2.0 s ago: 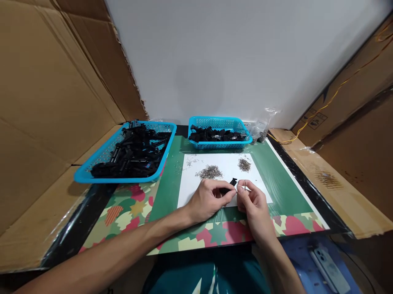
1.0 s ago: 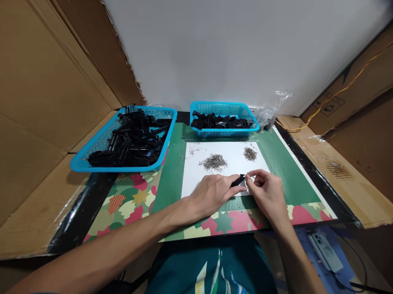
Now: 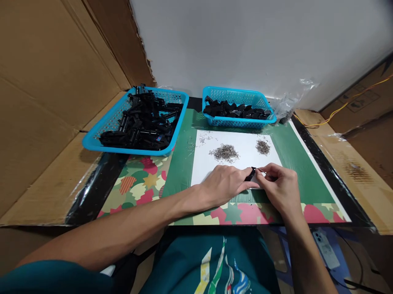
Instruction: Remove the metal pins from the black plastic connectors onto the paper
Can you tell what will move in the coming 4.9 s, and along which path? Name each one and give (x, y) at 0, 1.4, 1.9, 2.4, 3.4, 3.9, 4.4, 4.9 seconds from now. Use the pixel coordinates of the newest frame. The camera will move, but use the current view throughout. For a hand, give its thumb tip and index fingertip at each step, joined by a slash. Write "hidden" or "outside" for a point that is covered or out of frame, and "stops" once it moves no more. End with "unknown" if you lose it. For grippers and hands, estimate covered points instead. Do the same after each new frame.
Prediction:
black plastic connector: (248, 176) (251, 178) (252, 178) (250, 176) (220, 139) (223, 143) (225, 144) (231, 148)
thin metal pick tool: (265, 173) (273, 167) (273, 167) (270, 166) hidden hidden hidden hidden
left hand: (259, 187)/(249, 175) (252, 185)/(249, 177) (252, 184)/(249, 177) (252, 182)/(250, 176) (227, 143)/(232, 141) (229, 146)/(234, 144) (231, 148)/(236, 146) (237, 155)/(239, 156)
right hand: (256, 171)/(258, 177) (261, 170)/(260, 174) (260, 171)/(259, 175) (258, 168)/(259, 177) (240, 155)/(238, 158) (238, 156)/(236, 156) (242, 153)/(242, 156) (238, 151)/(239, 154)

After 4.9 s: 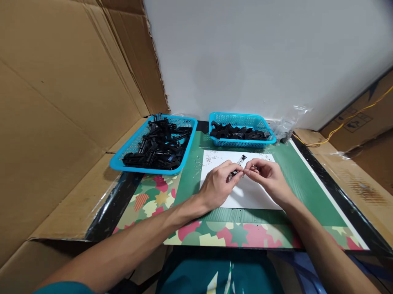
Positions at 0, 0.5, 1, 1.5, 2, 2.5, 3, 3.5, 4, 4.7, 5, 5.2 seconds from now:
black plastic connector: (237, 167) (238, 159) (245, 163) (245, 166) (251, 175) (249, 181) (249, 186) (241, 187) (241, 187) (225, 131) (251, 112) (254, 120)
thin metal pick tool: hidden hidden (264, 195) (264, 193) (272, 190) (271, 180) (271, 176) (255, 176) (255, 175) (270, 183) (275, 185) (278, 185)
left hand: (243, 173)/(245, 174) (241, 167)/(244, 166) (249, 176)/(239, 157) (248, 179)/(248, 163) (250, 175)/(255, 173) (247, 185)/(246, 180) (245, 190)/(245, 186) (245, 191)/(246, 192) (245, 191)/(245, 195) (236, 133)/(233, 132) (257, 116)/(255, 113) (255, 125)/(258, 121)
right hand: (244, 170)/(245, 173) (252, 170)/(250, 171) (250, 175)/(245, 177) (249, 176)/(245, 179) (251, 180)/(248, 183) (261, 177)/(255, 169) (260, 176)/(258, 184) (247, 178)/(250, 186) (246, 180)/(249, 188) (263, 186)/(262, 196) (269, 188)/(265, 197) (272, 188)/(267, 197)

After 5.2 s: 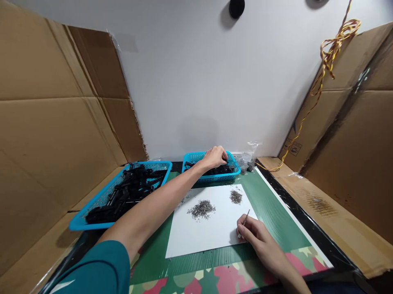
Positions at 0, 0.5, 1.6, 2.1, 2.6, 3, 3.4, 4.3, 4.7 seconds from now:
black plastic connector: hidden hidden hidden (160, 152) (213, 208) (230, 238) (224, 226) (224, 229) (222, 218)
thin metal pick tool: (246, 219) (245, 218) (254, 220) hidden hidden hidden hidden hidden hidden
left hand: (225, 163)/(227, 159) (226, 160)/(228, 163) (169, 174)/(168, 173) (167, 154)/(163, 151) (214, 197)/(209, 199) (231, 224)/(235, 227) (231, 227)/(220, 229) (228, 226)/(226, 228) (229, 226)/(231, 224)
right hand: (239, 223)/(240, 234) (238, 222)/(239, 234) (249, 219)/(247, 229) (245, 201)/(245, 201) (247, 201)/(245, 203) (248, 200)/(248, 202) (248, 199)/(251, 201) (251, 204)/(253, 206) (237, 220)/(241, 226)

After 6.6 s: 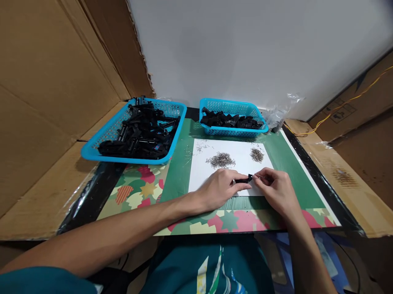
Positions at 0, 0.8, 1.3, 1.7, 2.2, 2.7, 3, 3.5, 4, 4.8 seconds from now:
black plastic connector: (243, 180) (244, 182) (244, 182) (245, 183) (245, 179) (216, 143) (219, 146) (221, 149) (233, 155) (233, 155)
thin metal pick tool: hidden (278, 173) (272, 170) (269, 170) (265, 169) (253, 150) (250, 151) (245, 152) hidden hidden
left hand: (252, 186)/(253, 179) (252, 189)/(252, 180) (253, 190)/(253, 181) (253, 191)/(254, 182) (248, 185)/(254, 181) (223, 147)/(224, 147) (224, 150)/(225, 154) (227, 152)/(227, 156) (238, 165)/(237, 166) (236, 165)/(237, 168)
right hand: (253, 176)/(255, 184) (274, 168)/(261, 174) (262, 167)/(263, 175) (259, 169)/(260, 180) (255, 170)/(258, 180) (246, 150)/(246, 161) (237, 160)/(236, 162) (239, 155)/(241, 161) (240, 162)/(240, 165) (241, 163)/(240, 165)

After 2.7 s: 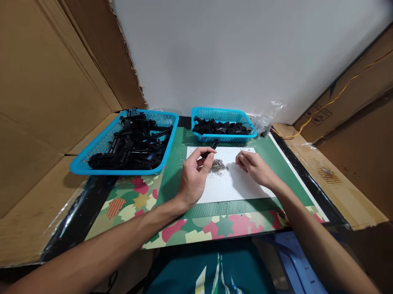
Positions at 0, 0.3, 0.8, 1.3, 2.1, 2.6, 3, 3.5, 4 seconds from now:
black plastic connector: (209, 151) (212, 154) (214, 156) (225, 162) (226, 162) (228, 161) (233, 164) (233, 165) (235, 168)
thin metal pick tool: (244, 155) (242, 156) (237, 158) hidden hidden (250, 185) (237, 193) (237, 193) (240, 197)
left hand: (215, 154)/(217, 154) (216, 158)/(218, 161) (219, 159)/(220, 162) (231, 171)/(230, 172) (229, 171)/(230, 174) (224, 169)/(226, 155) (227, 175)/(236, 156) (226, 176)/(236, 156) (226, 180)/(238, 159)
right hand: (238, 156)/(239, 167) (231, 165)/(229, 168) (232, 161)/(234, 166) (232, 168)/(232, 170) (233, 169)/(233, 171) (239, 176)/(236, 178) (234, 179)/(227, 183) (234, 180)/(228, 183) (235, 184)/(229, 188)

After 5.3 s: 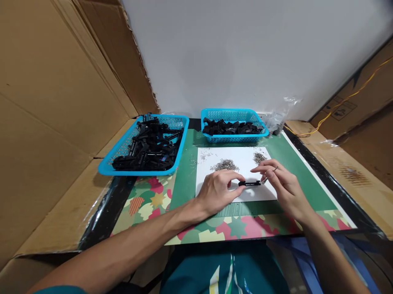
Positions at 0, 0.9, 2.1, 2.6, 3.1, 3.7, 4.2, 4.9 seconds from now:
black plastic connector: (249, 183) (243, 184) (225, 111) hidden hidden hidden hidden hidden
black plastic connector: hidden hidden hidden hidden hidden (159, 113) (221, 147) (234, 167)
thin metal pick tool: (271, 173) (254, 172) (277, 185) (283, 185) (282, 190) hidden hidden hidden
left hand: (242, 187)/(245, 182) (244, 187)/(246, 182) (228, 117)/(228, 117) (200, 109)/(202, 111) (172, 140)/(170, 138) (160, 112)/(157, 115) (231, 151)/(229, 151) (238, 182)/(243, 181)
right hand: (267, 171)/(254, 175) (246, 172)/(250, 185) (270, 183)/(265, 198) (278, 184)/(275, 203) (278, 186)/(276, 206) (262, 164)/(258, 166) (256, 163)/(255, 169) (255, 165)/(252, 168)

